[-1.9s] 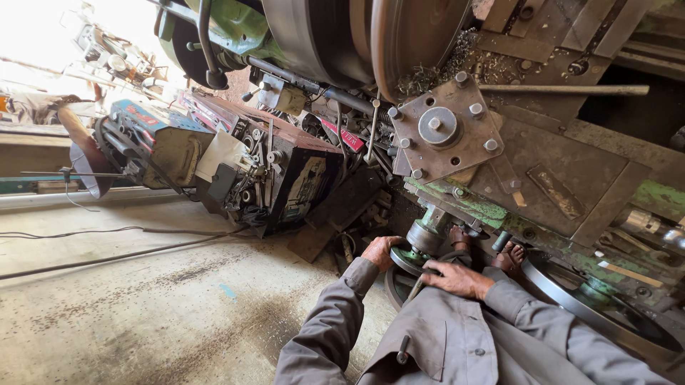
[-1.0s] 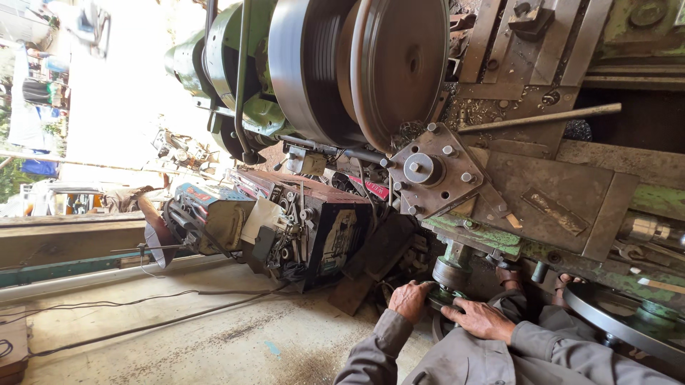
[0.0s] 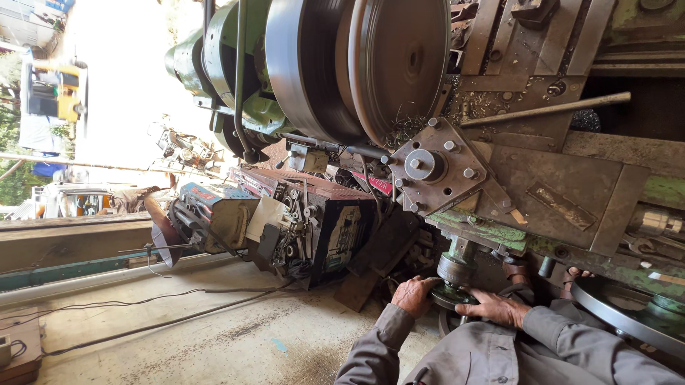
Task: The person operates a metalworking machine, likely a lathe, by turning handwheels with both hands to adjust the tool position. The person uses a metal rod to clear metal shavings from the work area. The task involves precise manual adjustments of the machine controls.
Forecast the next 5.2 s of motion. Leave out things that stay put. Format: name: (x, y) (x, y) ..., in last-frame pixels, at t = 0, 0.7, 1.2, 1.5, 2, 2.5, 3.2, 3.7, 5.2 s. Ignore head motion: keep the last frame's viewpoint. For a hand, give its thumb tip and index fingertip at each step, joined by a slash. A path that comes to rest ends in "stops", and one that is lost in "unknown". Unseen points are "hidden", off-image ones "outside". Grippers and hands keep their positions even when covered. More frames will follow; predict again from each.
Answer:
right hand: (459, 309)/(456, 290) (446, 308)/(465, 306) (460, 312)/(465, 300) (458, 309)/(468, 299) (451, 308)/(466, 310) (462, 317)/(468, 299) (448, 313)/(460, 310) (462, 319)/(468, 303) (457, 311)/(462, 304)

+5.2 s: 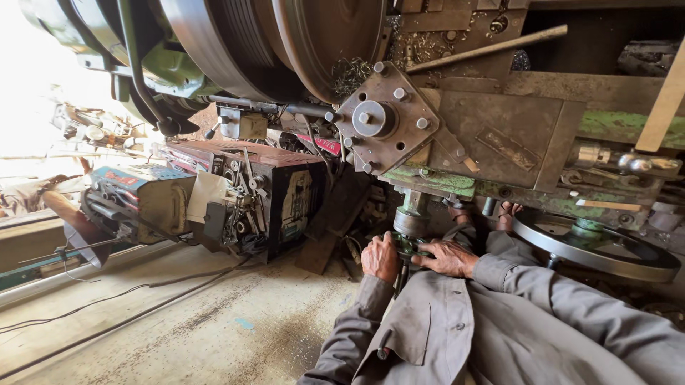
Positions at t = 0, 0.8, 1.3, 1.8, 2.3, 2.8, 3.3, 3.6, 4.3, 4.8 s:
left hand: (391, 246)/(388, 240) (396, 254)/(394, 239) (390, 256)/(395, 240) (390, 255)/(397, 238) (398, 248)/(401, 234) (401, 249)/(405, 236) (377, 257)/(383, 230) (396, 252)/(386, 238) (395, 247)/(391, 240) (398, 249)/(397, 242)
right hand: (414, 261)/(418, 253) (407, 260)/(427, 266) (407, 261)/(426, 264) (410, 265)/(424, 266) (405, 259)/(426, 263) (400, 259)/(424, 267) (419, 259)/(430, 235) (423, 261)/(420, 239) (413, 263)/(420, 244) (422, 271)/(420, 247)

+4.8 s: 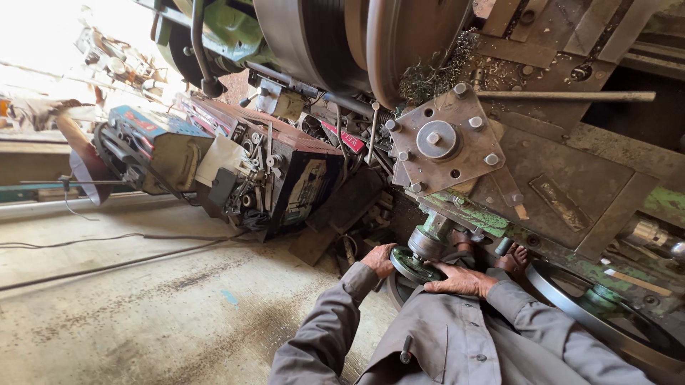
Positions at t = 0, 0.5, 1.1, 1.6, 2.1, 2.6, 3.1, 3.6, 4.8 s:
left hand: (404, 260)/(404, 253) (404, 259)/(405, 252) (408, 257)/(408, 250) (415, 260)/(416, 257) (420, 260)/(423, 263) (423, 262)/(423, 267) (428, 267)/(430, 267) (434, 267)/(438, 259) (444, 283)/(439, 264)
right hand: (426, 288)/(426, 262) (420, 281)/(425, 264) (416, 276)/(432, 274) (414, 277)/(437, 280) (416, 295)/(406, 265) (409, 274)/(391, 252) (401, 271)/(389, 249) (402, 271)/(388, 245) (397, 257)/(399, 250)

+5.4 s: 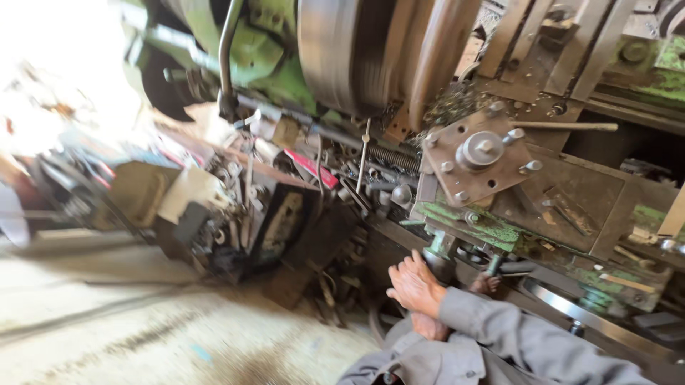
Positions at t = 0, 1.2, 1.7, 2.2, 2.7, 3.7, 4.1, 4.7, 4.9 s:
large steel-rimmed handwheel: (591, 310) (623, 359) (622, 350) (598, 336) (593, 343) stops
left hand: (459, 306)/(451, 296) (425, 287)/(423, 300) (406, 271)/(422, 300) (395, 253)/(400, 284) (394, 250)/(398, 277) (397, 246)/(401, 270) stops
right hand: (391, 295)/(399, 277) (533, 352)/(535, 322) (527, 343)/(533, 319) (525, 338)/(528, 317) (546, 346)/(562, 322) (574, 353)/(540, 333) (576, 348)/(540, 331) (588, 353)/(545, 333) (582, 348)/(542, 326)

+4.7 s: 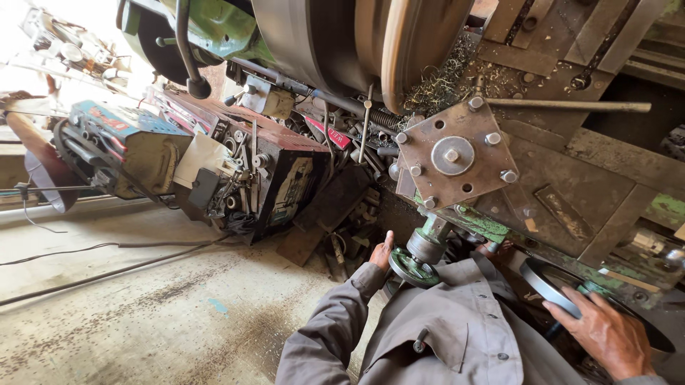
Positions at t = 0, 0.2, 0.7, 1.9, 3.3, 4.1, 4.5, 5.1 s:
large steel-rimmed handwheel: (595, 304) (593, 303) (582, 297) stops
L-shaped metal rod wrench: (566, 105) (566, 105) (566, 105) outside (515, 51) (556, 53) (563, 39) (508, 42)
left hand: (390, 230)/(397, 254) (391, 230)/(398, 253) (394, 223)/(404, 245) (390, 238)/(393, 253) (389, 240)/(394, 255) (391, 241)/(394, 256) (388, 250)/(394, 253) (386, 265)/(398, 268)
right hand: (592, 315)/(547, 298) (584, 311)/(542, 293) (662, 243)/(664, 235) (659, 28)/outside (479, 54)/(488, 47) (583, 23)/(565, 51) (550, 24)/(571, 22) (516, 55)/(524, 41)

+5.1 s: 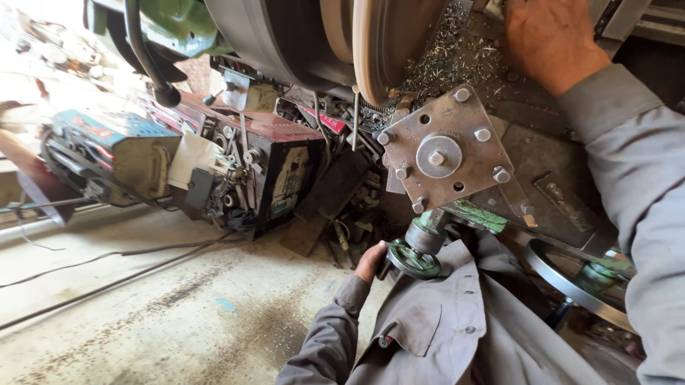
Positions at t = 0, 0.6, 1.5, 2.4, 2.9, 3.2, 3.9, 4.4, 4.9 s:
large steel-rimmed handwheel: (583, 283) (583, 283) (564, 285) (572, 289) (578, 289) (577, 287) (582, 290) (580, 285) (578, 282)
L-shaped metal rod wrench: (503, 13) (544, 66) stops
left hand: (389, 257)/(401, 258) (386, 251)/(401, 257) (380, 243)/(394, 254) (396, 258)/(396, 247) (408, 258)/(409, 253) (429, 262)/(430, 257) (441, 282)/(441, 276) (441, 286)/(439, 278) (438, 288)/(435, 281)
right hand: (511, 30)/(519, 13) (539, 64)/(569, 50) (555, 303)/(570, 285) (570, 306)/(547, 290) (582, 314)/(549, 302) (581, 311)/(554, 306) (581, 345)/(553, 312) (582, 360)/(562, 309) (578, 351)/(553, 304)

